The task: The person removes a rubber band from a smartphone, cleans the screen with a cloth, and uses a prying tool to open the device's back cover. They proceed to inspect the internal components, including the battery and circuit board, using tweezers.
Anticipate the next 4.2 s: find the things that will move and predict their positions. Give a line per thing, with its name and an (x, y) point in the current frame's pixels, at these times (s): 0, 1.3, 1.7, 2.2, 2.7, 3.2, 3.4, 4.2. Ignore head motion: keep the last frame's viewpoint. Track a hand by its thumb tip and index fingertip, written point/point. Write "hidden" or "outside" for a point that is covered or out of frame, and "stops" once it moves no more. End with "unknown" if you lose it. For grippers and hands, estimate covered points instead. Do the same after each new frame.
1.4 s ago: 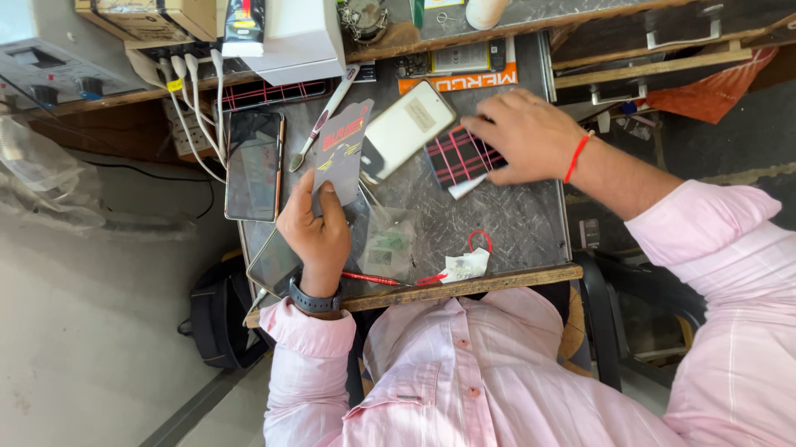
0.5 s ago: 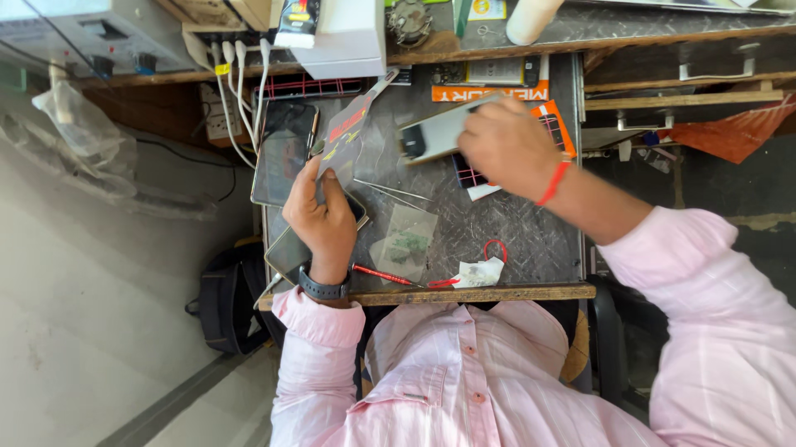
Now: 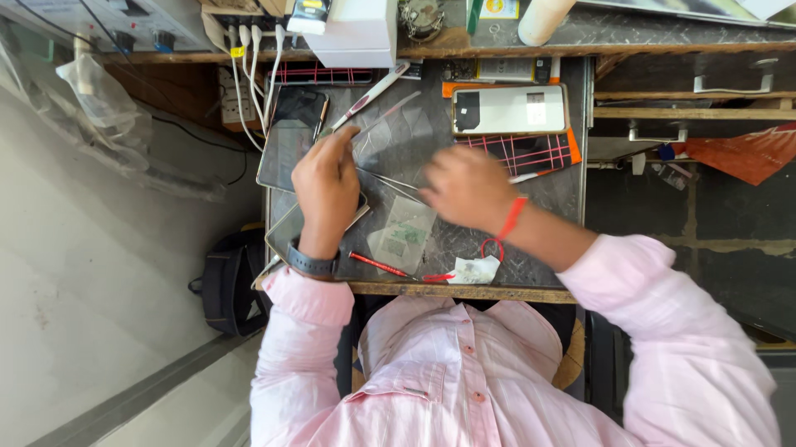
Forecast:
printed plastic sheet with light blue back: (386, 134) (380, 219) (335, 229) (287, 223) (274, 228) (254, 231) (216, 248) (199, 267)
metal tweezers: (391, 184) (393, 132) (412, 125) stops
small clear plastic bag: (402, 235) (402, 235) (389, 244) (419, 240) stops
red precision screwdriver: (382, 264) (382, 264) (382, 264) (365, 274) (371, 251) (374, 237) (374, 240) (306, 210)
flat metal prying tool: hidden (377, 268) (377, 268) (349, 278) (363, 254) (377, 239) (385, 246) (363, 138)
left hand: (346, 148)/(356, 128) (342, 255)/(358, 225) (296, 263)/(307, 233) (284, 246)/(277, 232) (277, 247)/(273, 237) (265, 252)/(262, 245) (242, 263)/(234, 255) (214, 288)/(211, 279)
right hand: (429, 192)/(438, 178) (416, 138)/(419, 132) (399, 260)/(385, 243) (386, 270)/(384, 264) (400, 250)/(396, 242) (403, 241)/(409, 225) (411, 237)/(413, 230) (380, 216)/(337, 168)

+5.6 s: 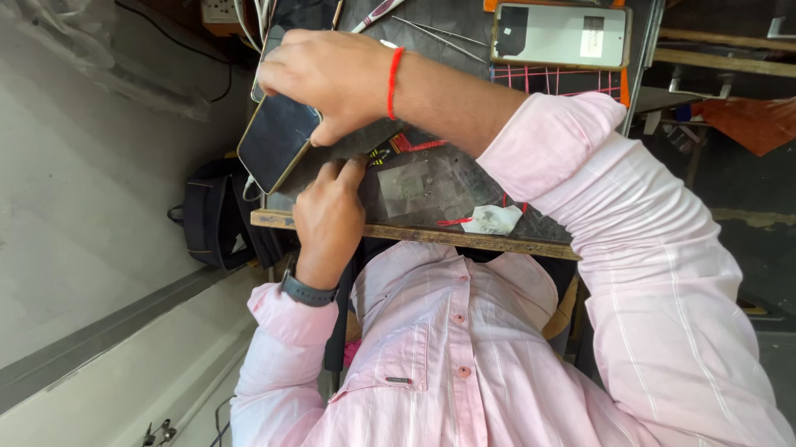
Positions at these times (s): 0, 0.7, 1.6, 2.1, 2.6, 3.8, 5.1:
printed plastic sheet with light blue back: (391, 148) (394, 163) (437, 165) (432, 167) (425, 178) (472, 174) (472, 195)
red precision screwdriver: (428, 145) (468, 210) (466, 227) (518, 205) (515, 194) (459, 101) (459, 101)
stained white cloth: (493, 220) (493, 220) (493, 220) (493, 220) (493, 220) (534, 230) (440, 129)
left hand: (354, 183)/(367, 156) (364, 192)/(372, 165) (430, 224)/(444, 217) (444, 218)/(445, 216) outside (462, 227)/(463, 170) (430, 215)/(411, 182)
right hand: (317, 132)/(279, 91) (340, 126)/(300, 84) (490, 228)/(484, 214) (532, 209)/(539, 198) (527, 199)/(536, 188) (558, 228)/(552, 224) (521, 234)/(489, 221)

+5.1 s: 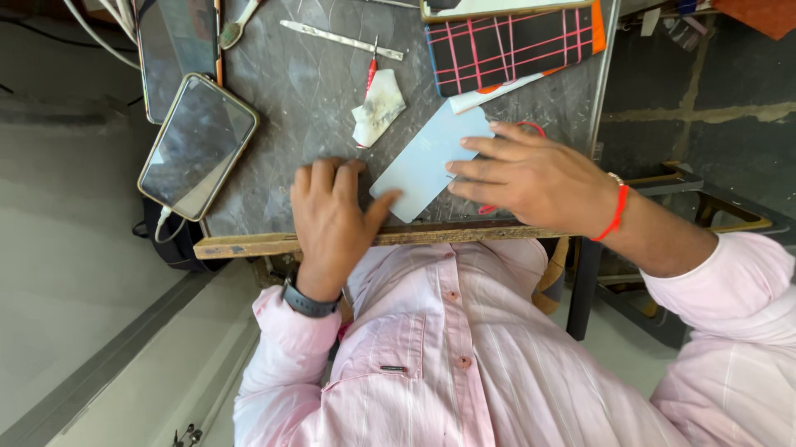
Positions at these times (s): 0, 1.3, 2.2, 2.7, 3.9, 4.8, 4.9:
printed plastic sheet with light blue back: (430, 160) (383, 155) (517, 166) (434, 99) stops
small clear plastic bag: (410, 182) (410, 182) (594, 164) (563, 160) (580, 146) (629, 142) (634, 141)
red rubber band loop: (530, 130) (530, 130) (598, 162) (589, 157) (588, 148) (650, 175) (659, 174)
left hand: (391, 192)/(359, 160) (351, 179)/(350, 162) (487, 163)/(507, 144) (456, 175)/(471, 162) (551, 154)/(545, 146) (514, 196)/(515, 194) (512, 196)/(516, 190)
right hand: (495, 192)/(455, 185) (497, 153)/(515, 89) (653, 143)/(610, 116) (565, 186)/(591, 142) (580, 166)/(593, 142) (636, 158)/(657, 154) (645, 158)/(667, 152)

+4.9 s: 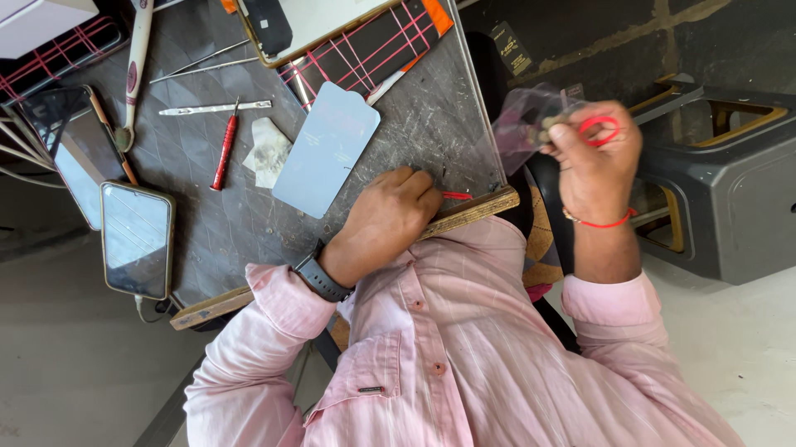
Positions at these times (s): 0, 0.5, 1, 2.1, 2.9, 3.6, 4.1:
printed plastic sheet with light blue back: (326, 150) (326, 150) (326, 150) (326, 150) (296, 166) (511, 119) (482, 141)
small clear plastic bag: (531, 122) (595, 107) (576, 120) (601, 82) hidden hidden hidden
red rubber band loop: (598, 130) (656, 122) (650, 126) (671, 91) hidden hidden hidden
flattened red rubber band: (456, 195) (456, 195) (456, 195) (456, 195) (456, 195) (480, 166) (479, 167)
left hand: (425, 215)/(427, 208) (399, 194)/(404, 187) (374, 166)/(377, 157) outside (276, 199)/(259, 177) (459, 150)/(463, 135) (443, 158)/(444, 143)
right hand: (559, 129)/(578, 118) (619, 116)/(645, 100) (602, 129)/(633, 95) (630, 89)/(659, 62) (510, 135)/(516, 129) (528, 101)/(480, 97) (529, 104)/(482, 98)

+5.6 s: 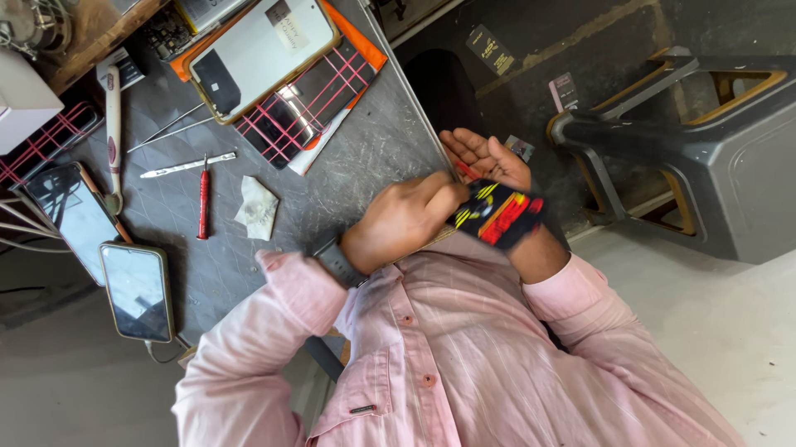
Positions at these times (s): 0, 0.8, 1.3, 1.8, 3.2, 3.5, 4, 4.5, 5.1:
printed plastic sheet with light blue back: (493, 214) (399, 178) (255, 247) (227, 274) (34, 251) stops
flattened red rubber band: (466, 169) (525, 116) (531, 95) (502, 58) hidden hidden hidden hidden hidden
left hand: (448, 213)/(460, 196) (400, 175)/(380, 165) (288, 229)/(270, 216) (266, 256)/(250, 244) (356, 350)/(258, 248) (354, 414)/(326, 267) (302, 270)/(263, 238) (294, 265)/(275, 246) (285, 272)/(269, 255)
right hand: (494, 137)/(457, 133) (554, 77)/(522, 79) (565, 69)/(546, 82) (547, 25)/(503, 30) (350, 346)/(312, 207) (392, 394)/(307, 270) outside outside outside

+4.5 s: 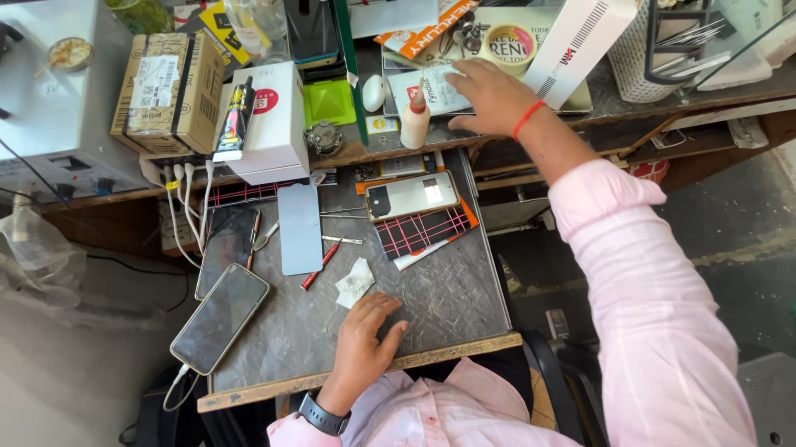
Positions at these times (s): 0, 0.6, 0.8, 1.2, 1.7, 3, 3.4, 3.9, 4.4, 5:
white and red LCD packet: (435, 89) (454, 74) (505, 92) (419, 306) (403, 317) (332, 306) (332, 306) (367, 341) (395, 334) (395, 334)
phone display with green film: hidden hidden hidden hidden hidden (446, 279) (326, 289) (367, 331) (376, 327) (369, 319)
left hand: (401, 323)/(396, 304) (394, 325)/(389, 308) (391, 324)/(386, 307) (449, 351)/(416, 270) (427, 339)/(410, 278) (410, 321)/(415, 291) (318, 323)/(326, 307) (338, 343)/(344, 330) (356, 327)/(352, 315) (358, 330)/(342, 308)
right hand: (452, 126)/(447, 73) (454, 111)/(476, 68) (495, 133)/(527, 92) (425, 350)/(417, 286) (451, 314)/(442, 297) (507, 252)/(486, 280) (417, 325)/(411, 306) (418, 364)/(400, 337) (430, 205)/(425, 191) (426, 193)/(423, 165)

